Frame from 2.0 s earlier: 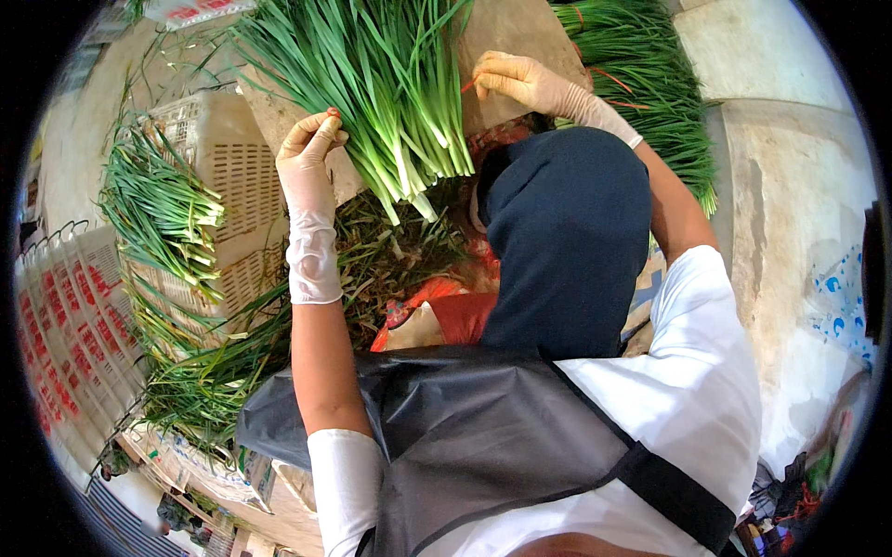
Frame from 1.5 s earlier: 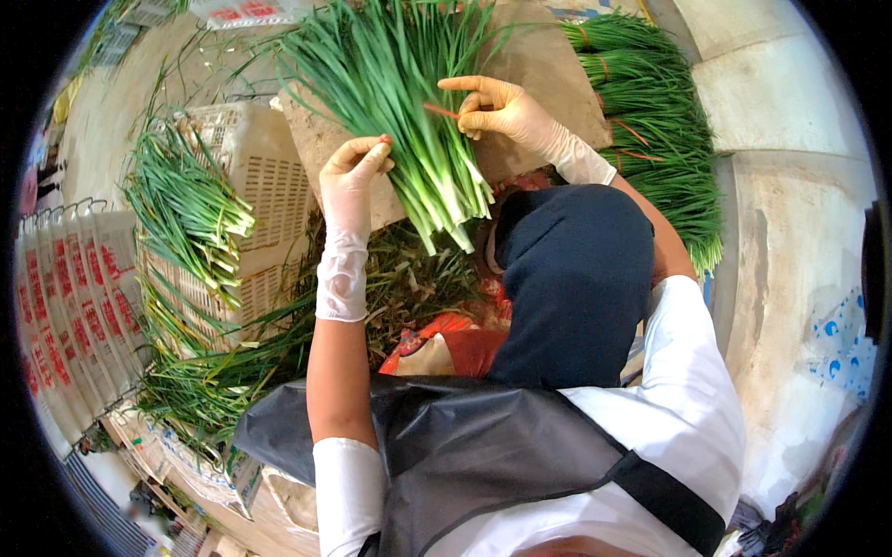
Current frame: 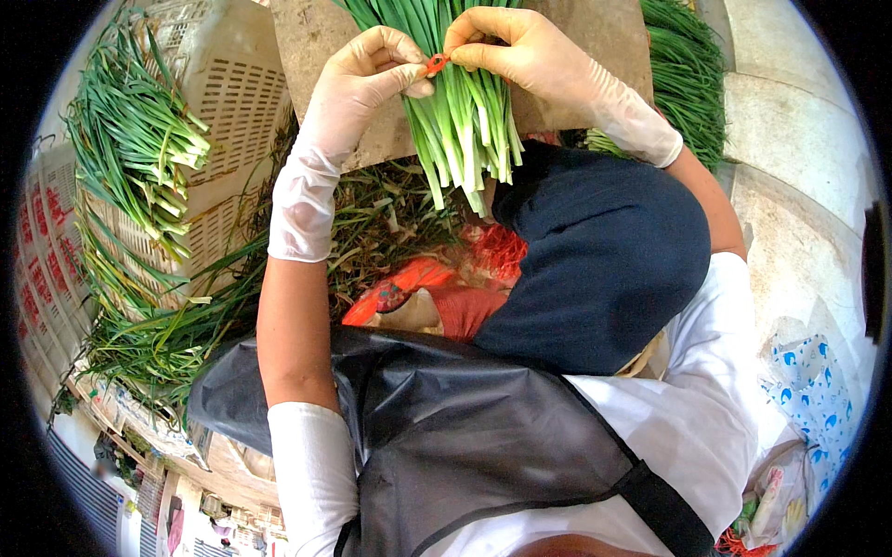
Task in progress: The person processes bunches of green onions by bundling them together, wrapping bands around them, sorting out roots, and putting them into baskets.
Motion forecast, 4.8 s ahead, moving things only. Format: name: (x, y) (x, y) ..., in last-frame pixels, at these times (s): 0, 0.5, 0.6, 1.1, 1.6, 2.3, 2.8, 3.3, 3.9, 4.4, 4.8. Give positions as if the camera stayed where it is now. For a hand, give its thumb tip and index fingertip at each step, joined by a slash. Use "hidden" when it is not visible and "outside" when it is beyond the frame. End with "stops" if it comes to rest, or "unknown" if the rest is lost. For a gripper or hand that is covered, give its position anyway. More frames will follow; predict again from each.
large bundle of green onions: (443, 63) (448, 69) (449, 72) (412, 90) (389, 71) (387, 19) (399, 26) (392, 43) (398, 50) (394, 52) (409, 33)
red plastic tie: (436, 64) (442, 65) (441, 65) (446, 76) (361, 63) (369, 36) (380, 33) (365, 42) (376, 42) (370, 43) (388, 43)
left hand: (420, 67)/(414, 62) (434, 77)/(432, 67) (431, 71)/(429, 66) (414, 20)/(408, 26) (398, 171)/(401, 166) (393, 178)/(390, 173) (380, 194)/(391, 172) (393, 191)/(403, 192) (400, 196)/(359, 199) (248, 221)/(267, 228) (160, 441)/(167, 444)
right hand: (454, 56)/(452, 54) (451, 55)/(449, 52) (452, 54)/(448, 52) (407, 52)/(398, 50) (381, 30)/(386, 53) (386, 13)/(394, 20) (395, 12)/(401, 26) (382, 18)/(387, 31) (418, 18)/(404, 30) (409, 15)/(396, 28) (440, 15)/(419, 30)

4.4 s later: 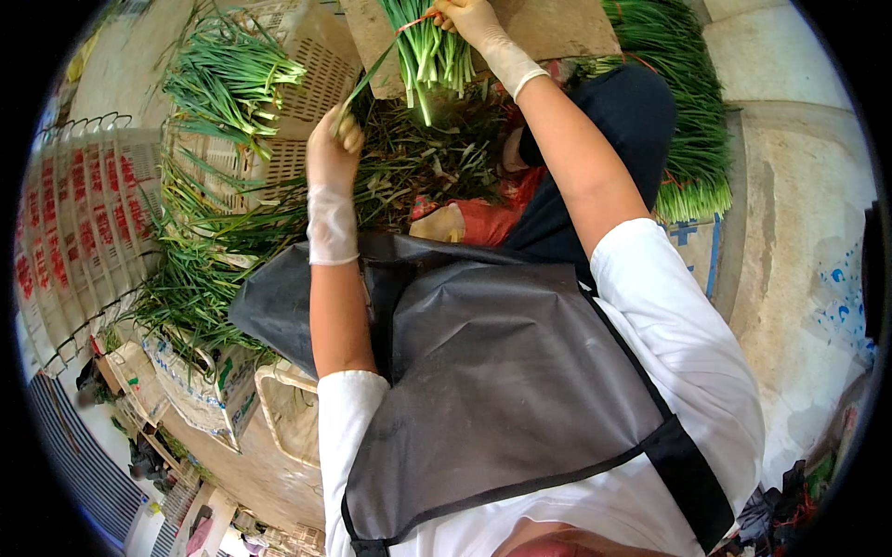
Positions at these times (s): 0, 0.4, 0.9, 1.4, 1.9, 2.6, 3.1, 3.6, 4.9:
large bundle of green onions: (428, 24) (435, 11) outside outside outside outside (430, 14) (435, 24) (489, 4)
red plastic tie: (413, 24) (424, 22) (456, 19) (421, 8) (419, 22) (402, 15) (418, 36) (430, 43) (425, 23)
left hand: (332, 111)/(345, 116) (189, 338)/(195, 346) (398, 35)/(371, 41) outside (380, 12)/outside outside (387, 42)/(388, 33) (402, 43)/(399, 36) (452, 52)/(409, 3)
right hand: (434, 4)/(428, 15) (453, 2)/(442, 14) (488, 11)/(491, 28) outside outside outside (443, 25)/(446, 31) (450, 31)/(457, 46) outside

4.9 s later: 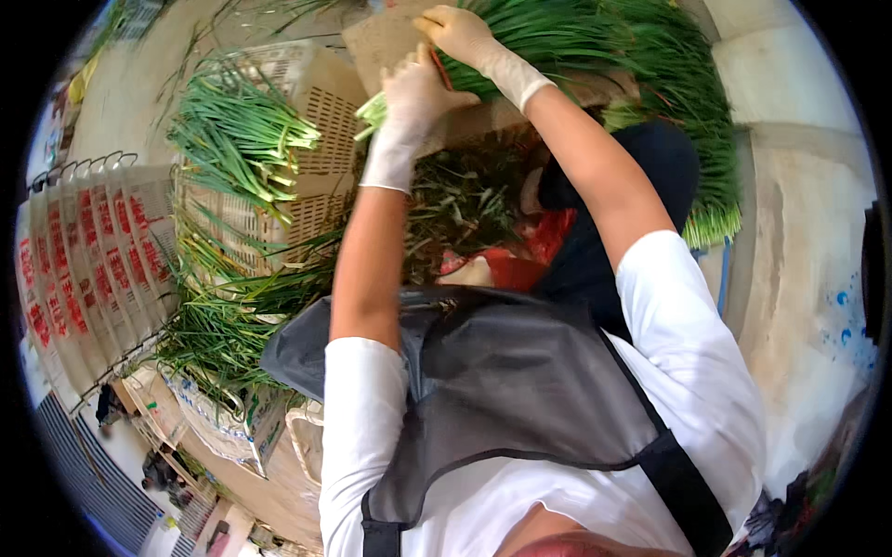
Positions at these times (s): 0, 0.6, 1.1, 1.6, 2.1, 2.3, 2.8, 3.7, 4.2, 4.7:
large bundle of green onions: (509, 49) (506, 50) (492, 23) (753, 190) (678, 212) (672, 208) (666, 212) hidden hidden hidden
red plastic tie: (440, 70) (460, 91) (457, 82) (618, 178) (661, 214) (656, 209) (653, 214) hidden hidden hidden
red plastic tie: hidden hidden hidden hidden hidden hidden hidden (724, 186) (446, 103) (482, 102)
left hand: (469, 101)/(422, 44) (464, 101)/(434, 73) (453, 60)/(455, 76) (585, 9)/(578, 12) (391, 93)/(408, 98) (374, 99)/(394, 102) (358, 148)/(373, 145) (319, 271)/(332, 245) (316, 343)/(323, 316) (309, 331)/(321, 307)
right hand: (415, 25)/(417, 20) (481, 114)/(485, 132) (472, 98)/(493, 78) (778, 197)/(777, 176) (648, 206)/(662, 228) (649, 204)/(659, 225) (589, 208)/(591, 208) (717, 152)/(707, 137) (455, 60)/(455, 57) (258, 167)/(271, 156)

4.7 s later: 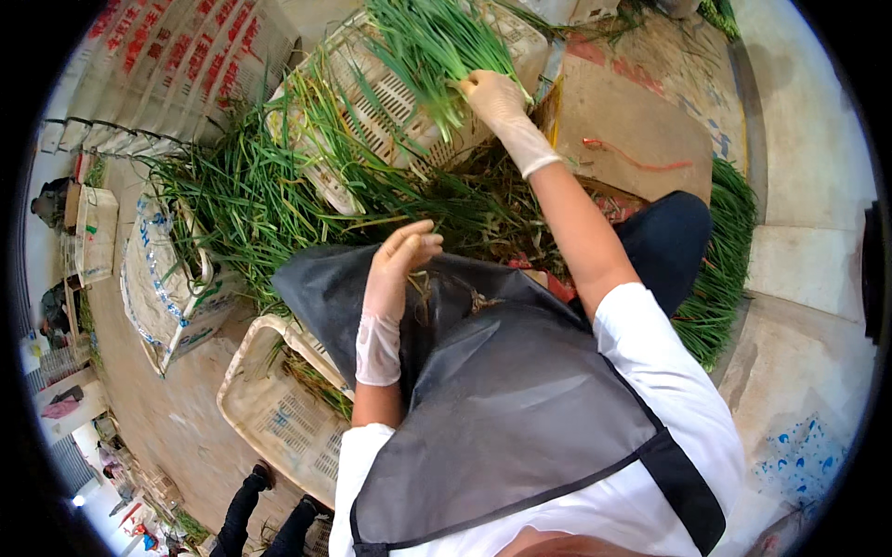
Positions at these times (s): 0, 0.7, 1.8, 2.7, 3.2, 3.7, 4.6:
small handful of green onions: (443, 63) (373, 155) (358, 168) (352, 192) (210, 306) (300, 212) (345, 193)
left hand: (415, 235)/(430, 225) (398, 165)/(403, 163) (405, 190)/(414, 175) (407, 202)/(424, 209) (256, 318)/(255, 293) (332, 221)/(348, 204) (381, 219)/(382, 215)
right hand: (451, 81)/(456, 84) (431, 168)/(429, 170) (428, 185)/(425, 189) (423, 222)/(407, 224) (452, 135)/(443, 135) (427, 133)/(454, 132) (399, 214)/(396, 182)

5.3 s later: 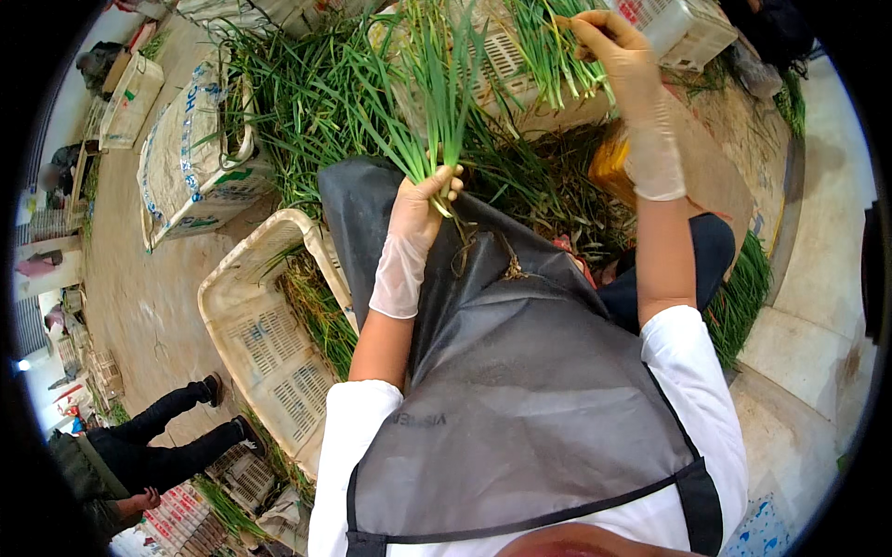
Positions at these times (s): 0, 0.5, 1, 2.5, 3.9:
small handful of green onions: (429, 125) (455, 121) (412, 76) (410, 118) (419, 63)
left hand: (446, 167)/(448, 156) (465, 165)/(482, 166) (426, 114)/(453, 105) (456, 128)/(464, 137) (475, 91)/(475, 97)
right hand: (578, 34)/(569, 30) (476, 153)/(479, 162) (550, 89)/(561, 96) (538, 78)/(550, 82) (544, 60)/(534, 58)

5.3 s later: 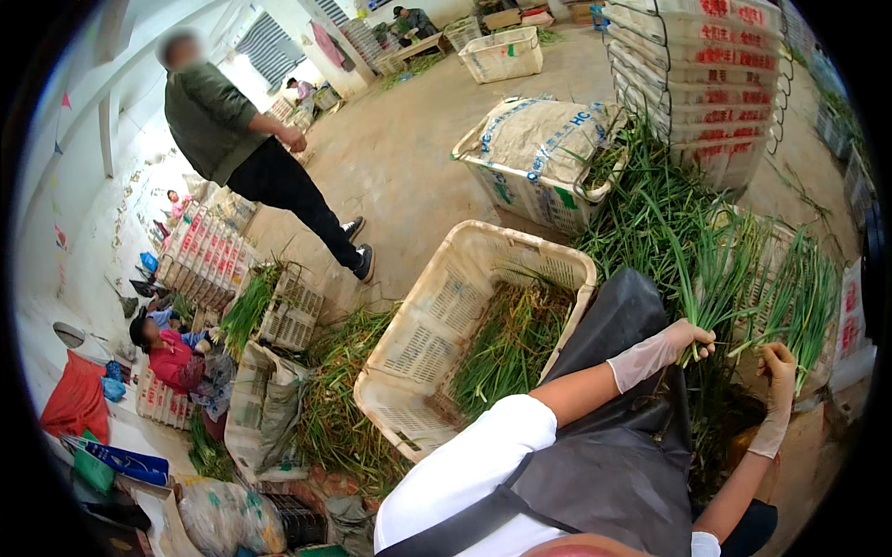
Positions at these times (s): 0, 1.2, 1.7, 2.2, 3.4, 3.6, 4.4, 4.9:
small handful of green onions: (704, 285) (689, 247) (677, 240) (673, 241) (703, 256) (734, 276) (711, 250) (715, 279)
left hand: (713, 335)/(712, 340) (696, 273)/(702, 274) (690, 271)/(697, 269) (682, 278)/(690, 276) (723, 292)/(724, 296) (741, 311)/(740, 312) (724, 281)/(725, 282) (728, 322)/(727, 323)
right hand: (765, 345)/(761, 351) (746, 344)/(736, 350) (865, 279)/(839, 276) (774, 310)/(775, 324) (758, 321)/(749, 323) (737, 343)/(730, 345) (734, 374)/(734, 370) (722, 345)/(726, 343)

